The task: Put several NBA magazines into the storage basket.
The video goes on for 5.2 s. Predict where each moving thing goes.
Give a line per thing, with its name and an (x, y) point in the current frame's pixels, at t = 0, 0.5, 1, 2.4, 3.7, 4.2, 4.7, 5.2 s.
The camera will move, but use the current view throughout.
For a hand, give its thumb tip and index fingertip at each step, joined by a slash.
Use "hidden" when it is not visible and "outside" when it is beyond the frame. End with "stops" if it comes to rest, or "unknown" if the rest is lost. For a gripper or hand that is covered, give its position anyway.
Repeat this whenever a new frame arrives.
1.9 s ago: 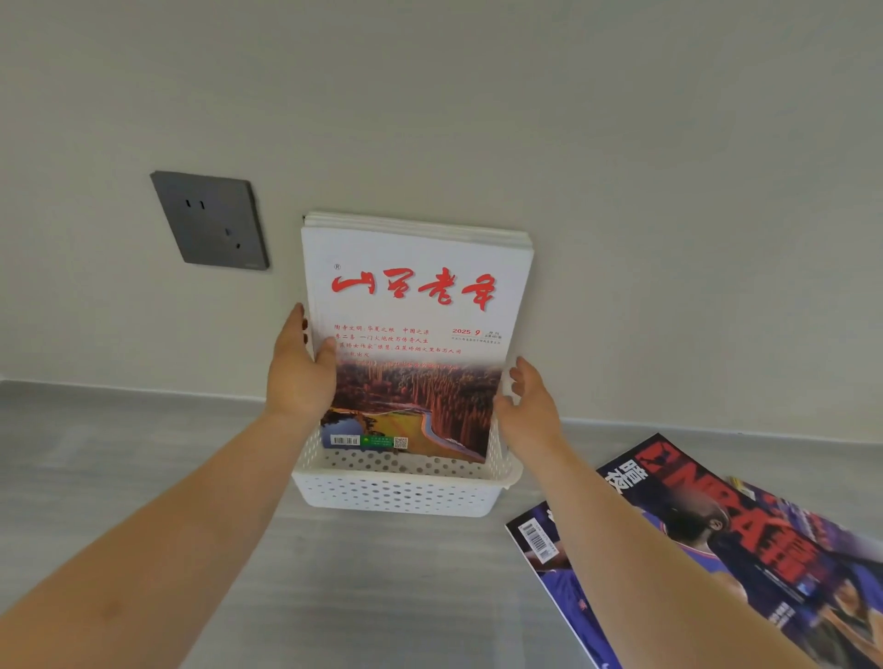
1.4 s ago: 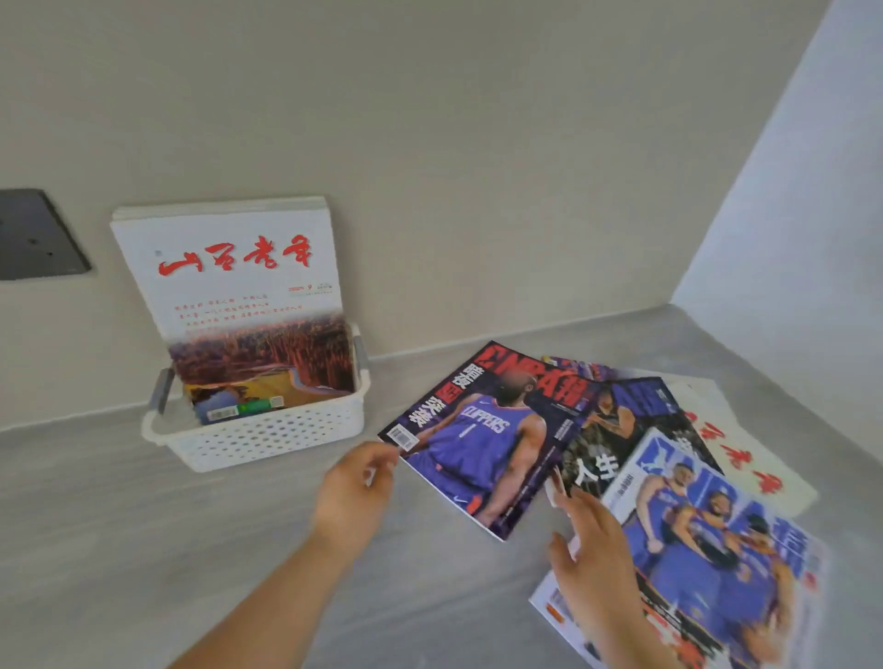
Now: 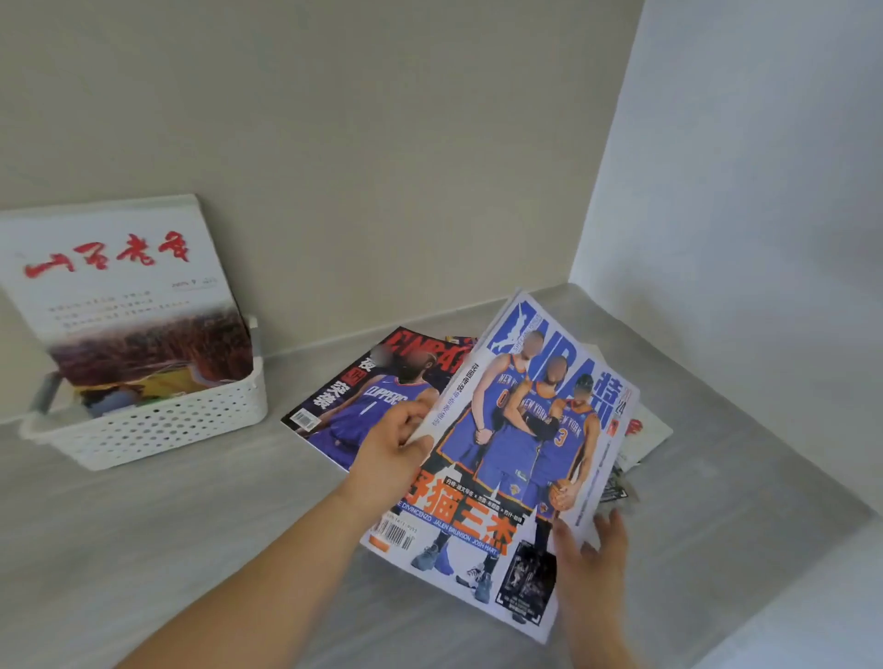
white NBA magazine with three New York players: (499, 462) (253, 331) (82, 257) (136, 314) stops
dark NBA magazine with Clippers player: (375, 400) (375, 400) (375, 400) (375, 400) (391, 403) (389, 417) (386, 407) (273, 320)
left hand: (425, 436)/(439, 414) (134, 348)/(129, 311) outside (47, 320)/(24, 294) (338, 405)/(309, 381) (336, 427)/(321, 425) (340, 420)/(329, 401) (200, 372)/(179, 338)
right hand: (549, 519)/(593, 497) (338, 434)/(333, 410) (214, 324)/(199, 319) (212, 333)/(225, 306) (430, 424)/(439, 422) (435, 422)/(439, 421) (442, 401)/(444, 371) (348, 333)/(337, 313)

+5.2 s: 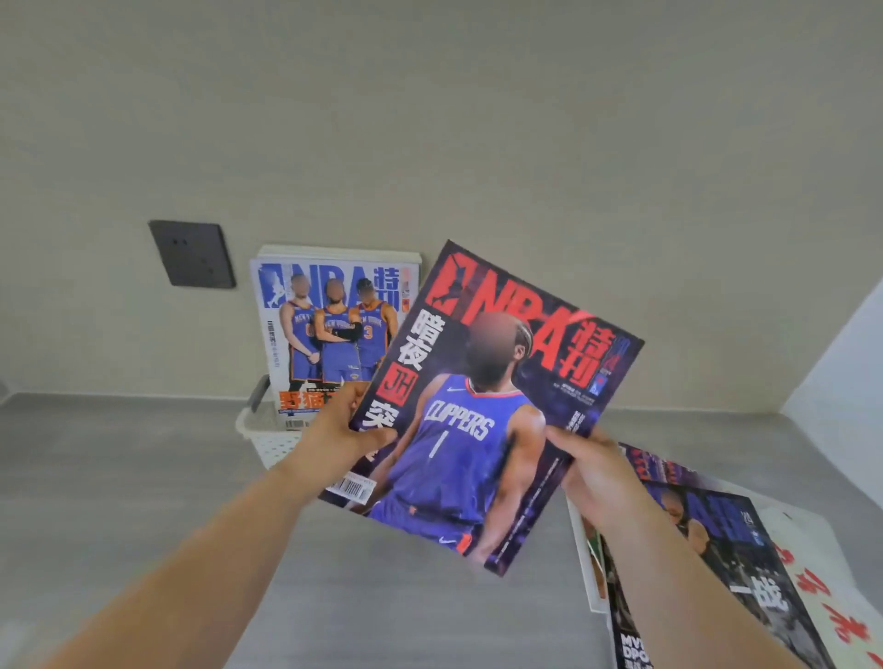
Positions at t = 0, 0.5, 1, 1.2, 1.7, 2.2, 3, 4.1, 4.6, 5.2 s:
dark NBA magazine with Clippers player: (476, 407) (371, 293) (358, 349) (361, 364) (355, 362) (355, 361) (310, 342) stops
black NBA magazine with blue title: (717, 586) (717, 586) (717, 586) (717, 586) (717, 586) (717, 586) (689, 605) (639, 503) (434, 360) (362, 337)
left hand: (392, 432)/(385, 395) (279, 321)/(279, 280) (266, 354)/(273, 340) (274, 366)/(279, 355) (283, 359)/(274, 324) (287, 366)/(271, 334) (574, 616)/(565, 595) (571, 550)/(601, 548) (332, 415)/(340, 381) (262, 364)/(258, 354)
right hand: (537, 433)/(535, 412) (402, 293)/(387, 271) (390, 335)/(386, 326) (398, 345)/(393, 335) (374, 346)/(390, 316) (400, 359)/(415, 320) (731, 628)/(747, 586) (721, 561)/(719, 535) (493, 403)/(501, 389) (413, 355)/(408, 351)

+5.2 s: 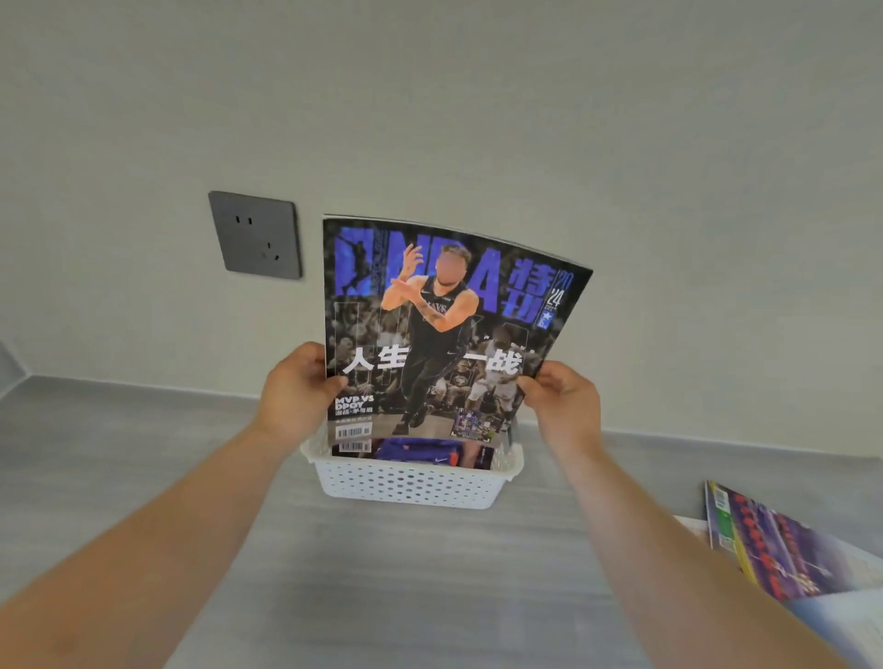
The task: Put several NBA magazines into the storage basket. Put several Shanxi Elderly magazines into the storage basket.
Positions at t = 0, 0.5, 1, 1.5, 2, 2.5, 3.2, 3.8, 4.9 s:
black NBA magazine with blue title: (439, 345) (420, 372) (422, 366) (415, 363) (396, 360) stops
Shanxi Elderly magazine with green lake cover: (842, 628) (842, 628) (842, 628) (842, 628) (842, 628) outside (781, 643) (607, 424) (423, 366)
left hand: (340, 378)/(339, 368) (331, 401)/(327, 396) (360, 374)/(345, 333) (364, 390)/(349, 355) (669, 647)/(683, 630) (805, 668)/(751, 576) (851, 659)/outside (543, 502)/(562, 474) (348, 396)/(334, 377)
right hand: (519, 379)/(513, 374) (501, 400)/(494, 395) (479, 388)/(487, 348) (513, 414)/(542, 376) (876, 668)/outside outside outside (762, 512)/(752, 484) (506, 392)/(502, 387)

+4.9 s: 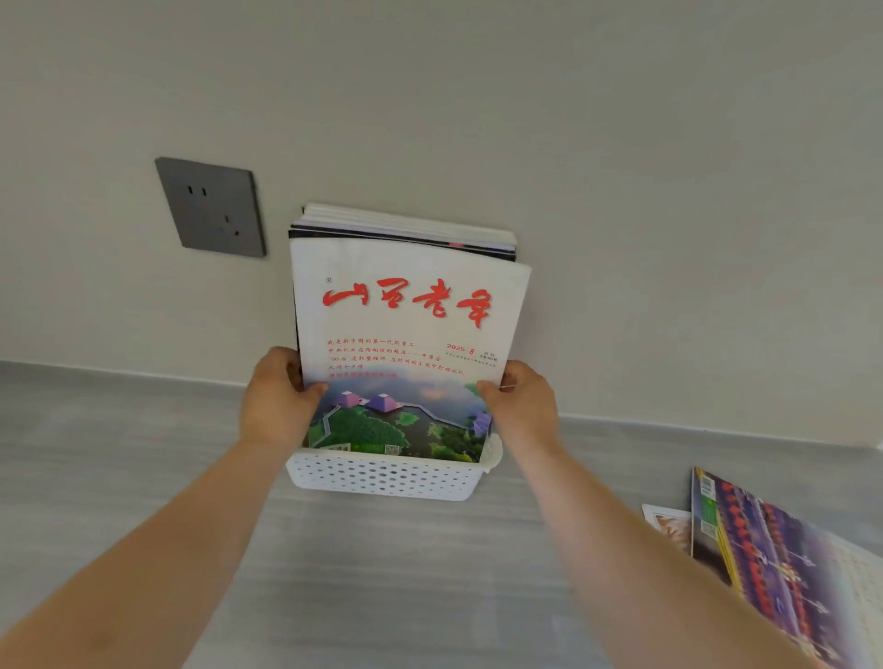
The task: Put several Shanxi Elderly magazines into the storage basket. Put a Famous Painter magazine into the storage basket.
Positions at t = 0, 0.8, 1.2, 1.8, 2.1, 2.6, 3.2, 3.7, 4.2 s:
Shanxi Elderly magazine with green lake cover: (403, 352) (379, 345) stops
magazine with purple front and Famous Painter back: (814, 579) (814, 579) (814, 579) (792, 605) (781, 594) (818, 488) (574, 386) (422, 260) (414, 328)
left hand: (316, 384)/(302, 363) (360, 401)/(338, 357) (646, 590)/(645, 563) outside/(787, 602) (771, 652)/(796, 614) (802, 558)/(803, 525) (509, 463)/(529, 446) (277, 308)/(282, 279) (311, 365)/(310, 354)
right hand: (486, 381)/(481, 374) (519, 435)/(549, 381) (844, 637)/(877, 603) outside outside outside (667, 451)/(673, 414) (494, 329)/(493, 307) (482, 356)/(476, 346)

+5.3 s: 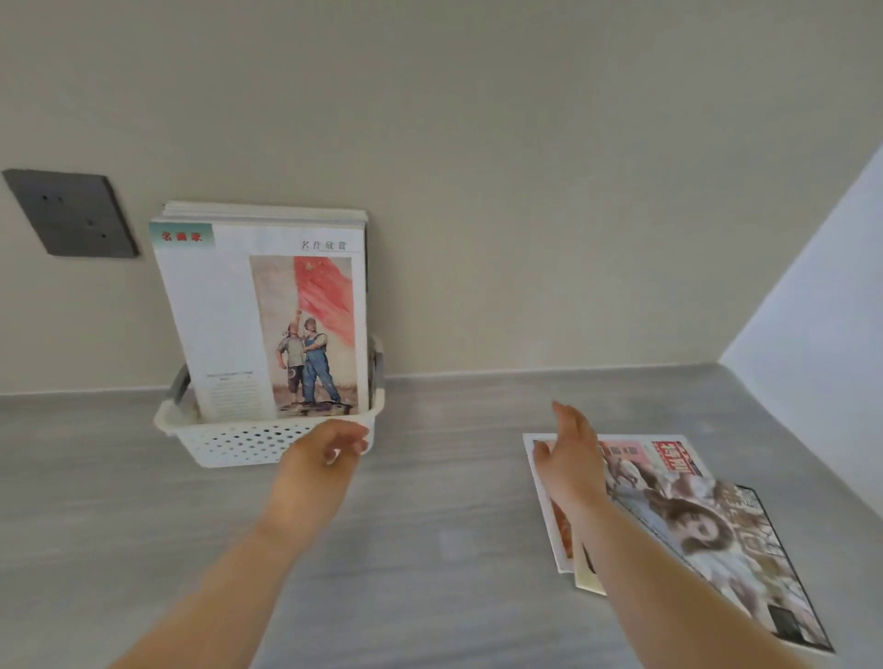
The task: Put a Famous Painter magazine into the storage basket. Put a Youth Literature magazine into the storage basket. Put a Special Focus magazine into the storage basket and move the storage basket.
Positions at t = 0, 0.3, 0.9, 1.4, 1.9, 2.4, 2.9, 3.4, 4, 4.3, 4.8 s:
Youth Literature magazine with girl and chains: (697, 545) (697, 545) (670, 541) (667, 546) (647, 394) (359, 322) (265, 303) (281, 345) (263, 349) stops
Special Focus magazine with pink field cover: (621, 462) (621, 462) (621, 462) (621, 462) (621, 462) (621, 462) (621, 462) (621, 462) (621, 462) (621, 462) (632, 502)
left hand: (354, 443)/(372, 441) (515, 532)/(533, 530) (638, 502)/(600, 449) (634, 503)/(606, 484) (579, 423)/(578, 397) (278, 354)/(274, 339) (191, 336)/(183, 342) (207, 358)/(199, 335) (323, 425)/(334, 421) (492, 483)/(498, 480) (589, 469)/(559, 408)
right hand: (541, 439)/(554, 399) (698, 543)/(717, 513) (730, 573)/(718, 545) (742, 597)/(727, 581) (680, 455)/(685, 443) (410, 361)/(405, 347) (326, 321)/(317, 320) (337, 360)/(333, 351) (559, 440)/(557, 414) (717, 531)/(722, 517) (696, 524)/(713, 494)

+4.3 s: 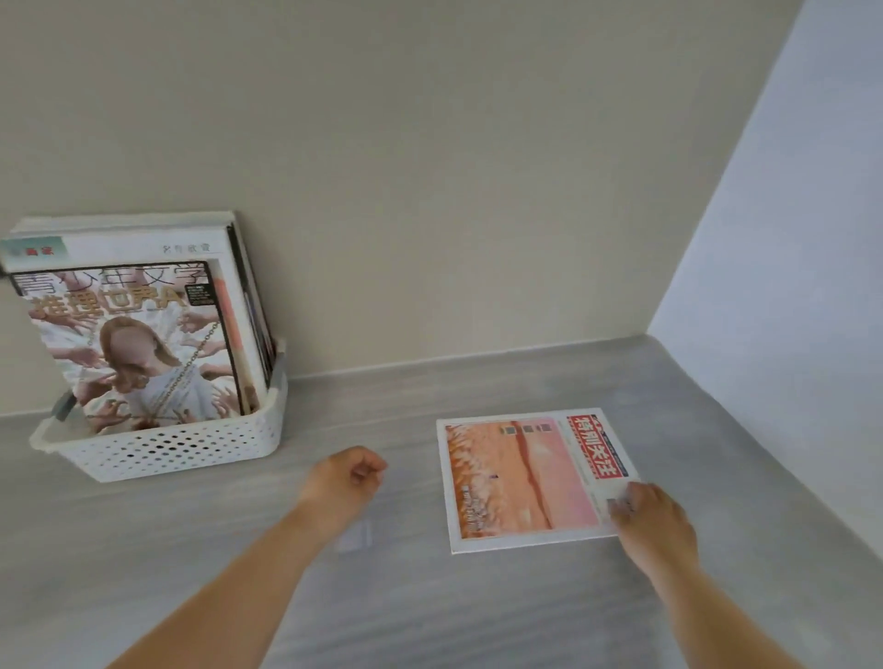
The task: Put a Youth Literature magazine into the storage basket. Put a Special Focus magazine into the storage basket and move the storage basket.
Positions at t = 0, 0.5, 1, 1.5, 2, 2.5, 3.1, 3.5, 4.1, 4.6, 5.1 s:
magazine with purple front and Famous Painter back: (131, 248) (131, 248) (131, 248) (131, 248) (131, 248) (131, 248) (131, 248) (131, 248) (129, 244) (174, 222) (649, 257)
Special Focus magazine with pink field cover: (535, 476) (529, 481) (523, 497) (508, 443) (313, 344) (135, 303) (165, 354) (176, 354) (177, 361) (209, 367) (558, 443)
white perforated storage basket: (168, 450) (168, 450) (168, 450) (168, 450) (168, 450) (168, 450) (168, 450) (203, 457) (200, 470) (228, 494) (529, 600)
left hand: (376, 472)/(384, 468) (496, 449)/(468, 392) (493, 460)/(453, 425) (435, 418)/(429, 417) (213, 395)/(203, 366) (51, 359)/(56, 354) (95, 403)/(51, 379) (108, 412)/(112, 396) (104, 400)/(62, 421) (116, 411)/(65, 438) (462, 468)/(418, 488)
right hand: (613, 498)/(624, 484) (598, 493)/(620, 462) (598, 493)/(616, 463) (575, 470)/(627, 443) (353, 386)/(348, 384) (191, 331)/(191, 325) (218, 362)/(220, 363) (225, 380)/(250, 381) (245, 381)/(262, 387) (286, 401)/(308, 415) (674, 531)/(722, 578)

